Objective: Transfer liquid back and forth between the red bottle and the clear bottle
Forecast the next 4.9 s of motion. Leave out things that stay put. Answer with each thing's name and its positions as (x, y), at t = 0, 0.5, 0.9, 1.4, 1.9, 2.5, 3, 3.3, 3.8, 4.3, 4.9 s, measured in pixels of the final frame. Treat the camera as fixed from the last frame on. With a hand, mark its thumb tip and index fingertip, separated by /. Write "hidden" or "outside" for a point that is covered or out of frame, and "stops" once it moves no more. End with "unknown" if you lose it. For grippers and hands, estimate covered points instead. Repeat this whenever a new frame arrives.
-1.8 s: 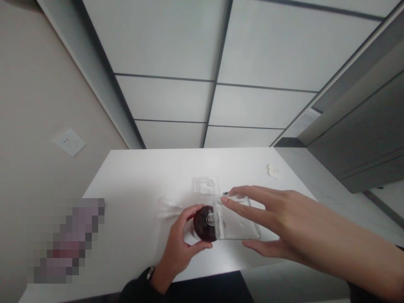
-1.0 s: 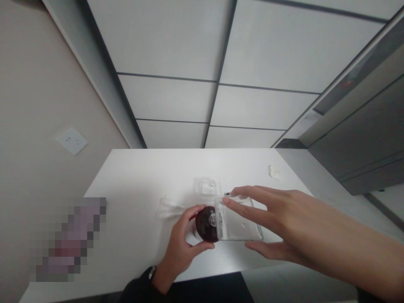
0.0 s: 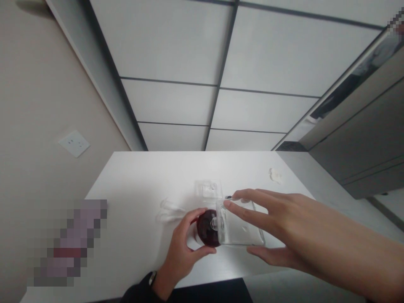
clear square bottle: (240, 225) (239, 225) (239, 224) (238, 224) (236, 224) (235, 224) (232, 224) (231, 224) (230, 223) (226, 224) (223, 223)
right hand: (253, 240)/(226, 208) (252, 241)/(225, 206) (250, 240)/(225, 208) (250, 240)/(223, 208) (253, 236)/(225, 210) (251, 235)/(221, 209) (243, 233)/(218, 213) (245, 236)/(218, 211) (241, 237)/(213, 210) (239, 230)/(214, 210) (241, 235)/(217, 217)

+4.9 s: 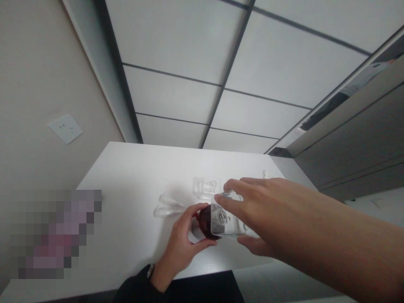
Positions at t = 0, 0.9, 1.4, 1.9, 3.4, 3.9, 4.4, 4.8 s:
clear square bottle: (228, 216) (225, 216) (225, 216) (223, 218) (246, 218) (259, 227) (241, 213) (241, 211)
left hand: (218, 241)/(205, 206) (218, 242)/(205, 207) (218, 241)/(205, 207) (217, 239)/(205, 207) (217, 253)/(204, 212) (218, 243)/(204, 202) (215, 235)/(204, 201) (215, 236)/(204, 200)
right hand: (245, 228)/(222, 211) (240, 221)/(219, 211) (241, 225)/(219, 210) (240, 229)/(219, 209) (257, 227)/(255, 202) (272, 245)/(256, 209) (255, 226)/(247, 192) (251, 224)/(248, 186)

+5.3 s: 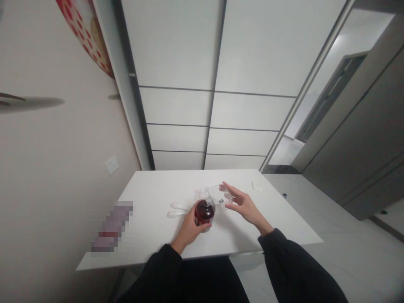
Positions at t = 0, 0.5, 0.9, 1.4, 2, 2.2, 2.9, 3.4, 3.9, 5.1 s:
clear square bottle: (217, 195) (217, 195) (216, 194) (213, 193) (211, 193) (210, 193) (208, 194) stops
right hand: (223, 205)/(222, 182) (221, 202)/(217, 179) (220, 201)/(214, 179) (217, 201)/(209, 178) (213, 202)/(203, 177) (212, 202)/(203, 179) (211, 203)/(200, 180) (210, 203)/(198, 180) stops

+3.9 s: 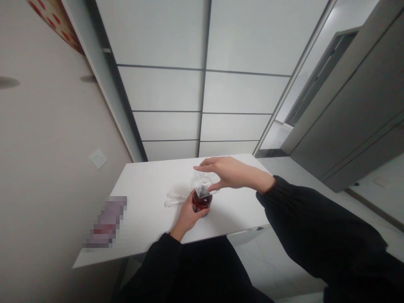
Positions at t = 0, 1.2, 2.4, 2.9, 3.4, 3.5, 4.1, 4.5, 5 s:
clear square bottle: (203, 181) (203, 180) (227, 197) (197, 230) (180, 174) (180, 176) (183, 182) (184, 182) (186, 182)
right hand: (206, 190)/(193, 169) (205, 189)/(191, 169) (234, 210)/(225, 191) unknown

